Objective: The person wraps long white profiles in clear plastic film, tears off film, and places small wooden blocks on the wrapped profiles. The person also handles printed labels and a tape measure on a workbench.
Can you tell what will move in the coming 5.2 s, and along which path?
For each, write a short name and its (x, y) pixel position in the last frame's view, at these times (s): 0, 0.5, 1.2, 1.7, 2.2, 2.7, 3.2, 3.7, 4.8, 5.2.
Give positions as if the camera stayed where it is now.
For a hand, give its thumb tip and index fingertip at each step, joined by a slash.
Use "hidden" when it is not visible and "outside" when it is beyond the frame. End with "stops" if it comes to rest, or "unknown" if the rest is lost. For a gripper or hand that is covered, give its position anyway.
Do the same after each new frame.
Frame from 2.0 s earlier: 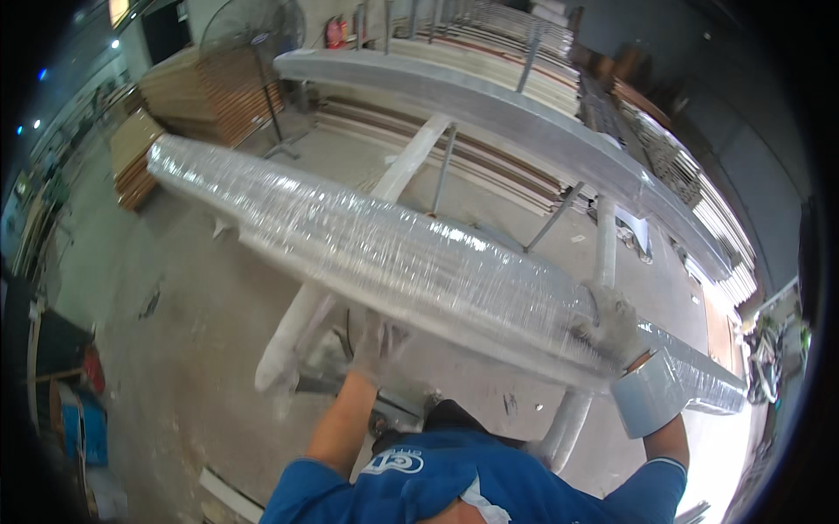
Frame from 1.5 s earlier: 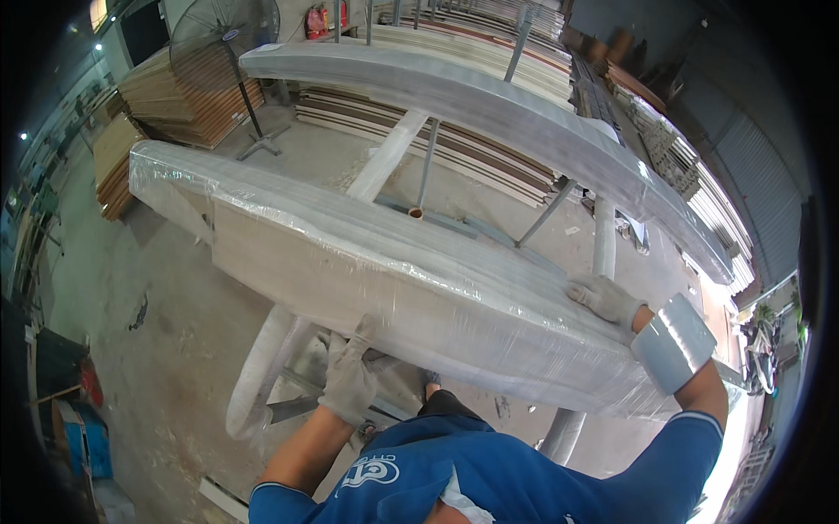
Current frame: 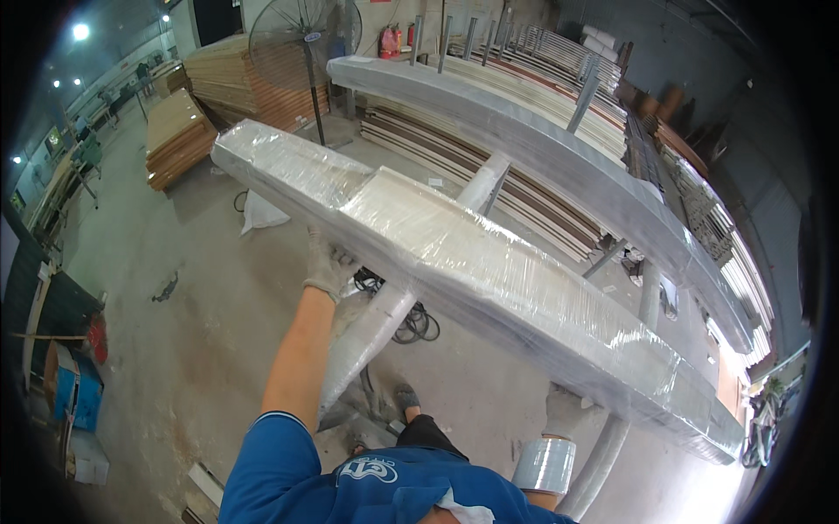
long film-wrapped bundle of white profiles: (478, 269) (458, 305) (481, 392) stops
roll of clear stretch film: (544, 466) (561, 479) outside outside (192, 463) (104, 359) (61, 359) (60, 325) (272, 193) (207, 157)
left hand: (309, 220)/(342, 232) (281, 259)/(312, 268) (280, 478)/(283, 450) outside/(359, 518) (163, 486)/(165, 470) (84, 383)/(87, 376) (51, 374)/(55, 371) (47, 329)/(49, 323) (152, 206)/(155, 208) (256, 105)/(264, 107)
right hand: (605, 398)/(587, 370) (613, 404)/(600, 382) (487, 454)/(478, 439) (284, 498)/(287, 485) (134, 435)/(137, 431) (80, 368)/(87, 370) (48, 374)/(50, 372) (46, 329)/(50, 322) (187, 161)/(195, 157) (207, 92)/(207, 84)

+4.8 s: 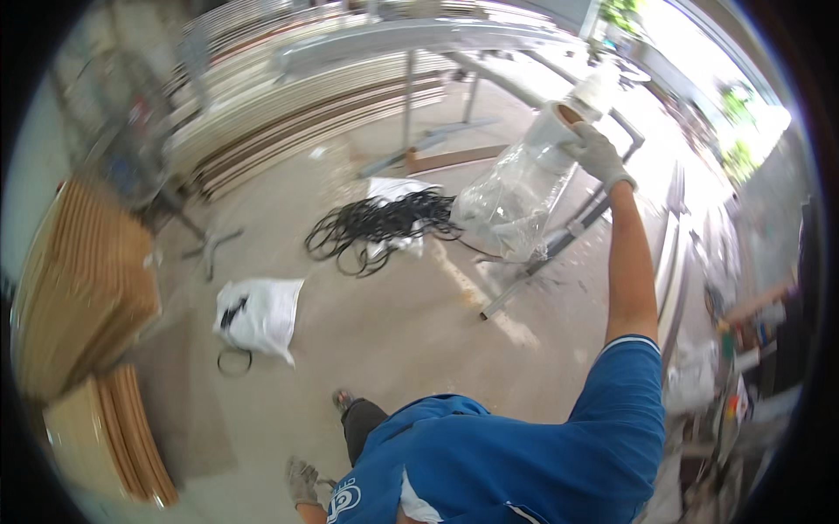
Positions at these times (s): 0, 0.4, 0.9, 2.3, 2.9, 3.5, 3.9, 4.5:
long film-wrapped bundle of profiles with label: (433, 35) (433, 35) (433, 35) (446, 22) (445, 15) outside outside outside
roll of clear stretch film: (556, 131) (566, 127) (555, 113) stops
left hand: (294, 452)/(292, 448) (228, 171)/(235, 169) (261, 36)/(270, 45) (369, 31)/(388, 18) (418, 16)/(422, 11) (413, 8)/(412, 3) (400, 11)/(400, 7) outside
right hand: (571, 148)/(578, 134) (447, 68)/(468, 50) (340, 57)/(353, 59) (432, 34)/(433, 58) (441, 17)/(445, 33) outside/(429, 12) outside/(413, 3) (432, 24)/(423, 33)

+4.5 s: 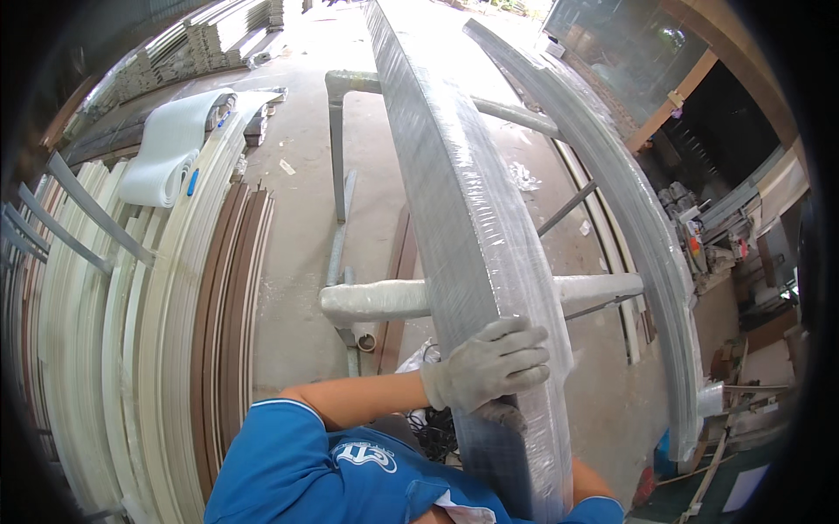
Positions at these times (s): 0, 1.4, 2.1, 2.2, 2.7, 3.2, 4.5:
long film-wrapped bundle of profiles with label: (452, 183) (420, 190) (380, 196) (398, 218) outside outside (742, 467)
left hand: (519, 421)/(543, 363) (436, 281)/(395, 215) (339, 201)/(341, 182) (339, 196)/(336, 170) outside outside (730, 490)/(729, 485)
right hand: (562, 384)/(532, 395) (540, 395)/(515, 404) (493, 367)/(501, 369) (498, 350)/(504, 347) outside outside (666, 488)/(664, 488)

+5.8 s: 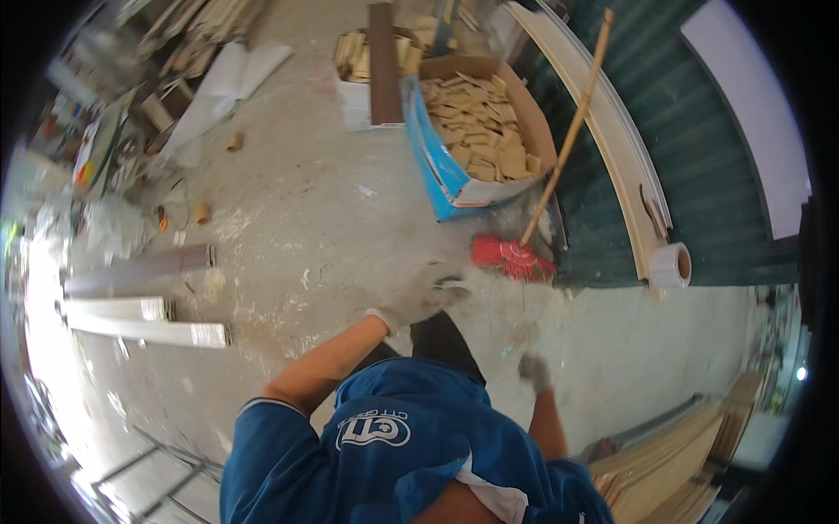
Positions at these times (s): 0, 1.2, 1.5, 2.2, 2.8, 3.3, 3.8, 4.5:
stack of small wooden blocks: hidden (438, 122) (450, 94) (455, 93) (437, 71) (445, 84) (455, 96) (466, 105)
left hand: (456, 302)/(455, 283) (435, 124)/(437, 124) (454, 89)/(452, 95) (453, 84)/(454, 93) (427, 59)/(439, 71) (439, 72)/(445, 88) (448, 85)/(453, 97) (457, 92)/(464, 106)
right hand: (526, 356)/(521, 364) (450, 137)/(459, 147) (480, 113)/(480, 121) (501, 108)/(504, 116) (495, 27)/(495, 30) (479, 95)/(483, 97) (502, 137)/(499, 135) (485, 103)/(486, 106)

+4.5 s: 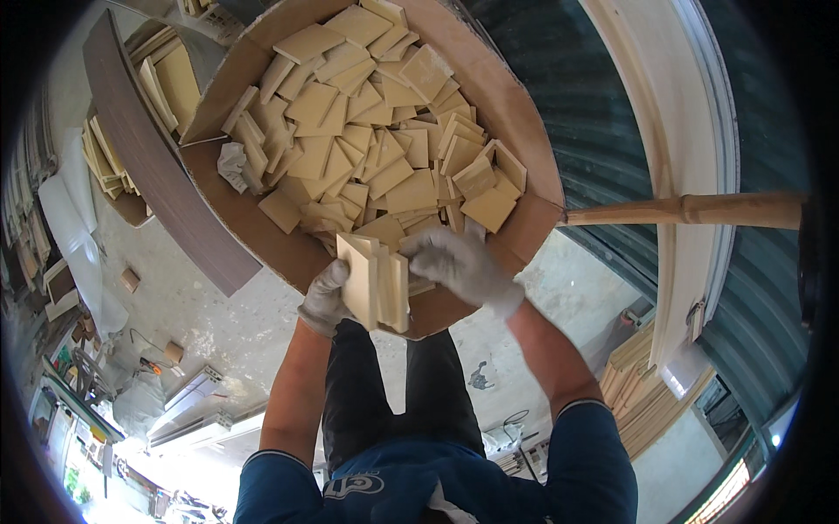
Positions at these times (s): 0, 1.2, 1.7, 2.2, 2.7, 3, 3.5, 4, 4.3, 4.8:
stack of small wooden blocks: (372, 282) (380, 257) (366, 264) (360, 264) (386, 272) (353, 297) (363, 265) (363, 283) (302, 426) outside
left hand: (334, 266)/(367, 241) (346, 263)/(371, 226) (329, 276)/(351, 230) (313, 264)/(342, 227) (335, 274)/(370, 238) (331, 259)/(378, 240) (318, 239)/(362, 224) (326, 323)/(356, 231) (249, 429)/(268, 362) outside
right hand: (415, 254)/(419, 231) (473, 182)/(476, 172) (465, 158)/(474, 109) (463, 192)/(487, 167) (400, 296)/(423, 221) (475, 192)/(478, 166) (447, 243)/(449, 198) (391, 321)/(402, 222) (356, 500)/(334, 354) outside

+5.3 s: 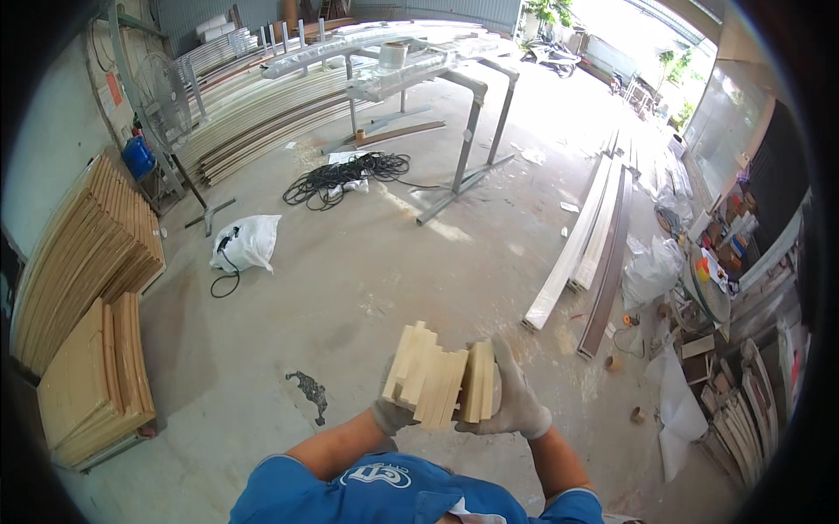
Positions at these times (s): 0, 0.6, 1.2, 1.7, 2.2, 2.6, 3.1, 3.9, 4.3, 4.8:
roll of clear stretch film: (393, 55) (393, 55) (393, 55) (393, 55) (398, 27) (441, 29) stops
stack of small wooden blocks: (427, 376) (372, 169) (398, 97) (419, 86) (420, 80) (421, 65) (430, 54) (426, 59) stops
small square wooden blocks: (478, 381) (461, 113) (429, 39) (425, 44) (433, 31) stops
left hand: (408, 353)/(457, 361) (348, 162)/(387, 152) (379, 96)/(401, 89) (404, 87)/(414, 81) (414, 76)/(411, 78) (414, 62)/(416, 63) (425, 57)/(425, 56) (422, 58)/(421, 57) (422, 56)/(420, 56) (416, 65)/(414, 67)
right hand: (460, 428)/(480, 342) (465, 128)/(451, 88) (438, 47)/(420, 29) (436, 47)/(412, 39) (411, 31)/(408, 25) (445, 32)/(444, 27) (444, 57)/(428, 42) (426, 51)/(405, 44) (435, 48)/(411, 33) (440, 54)/(420, 40)

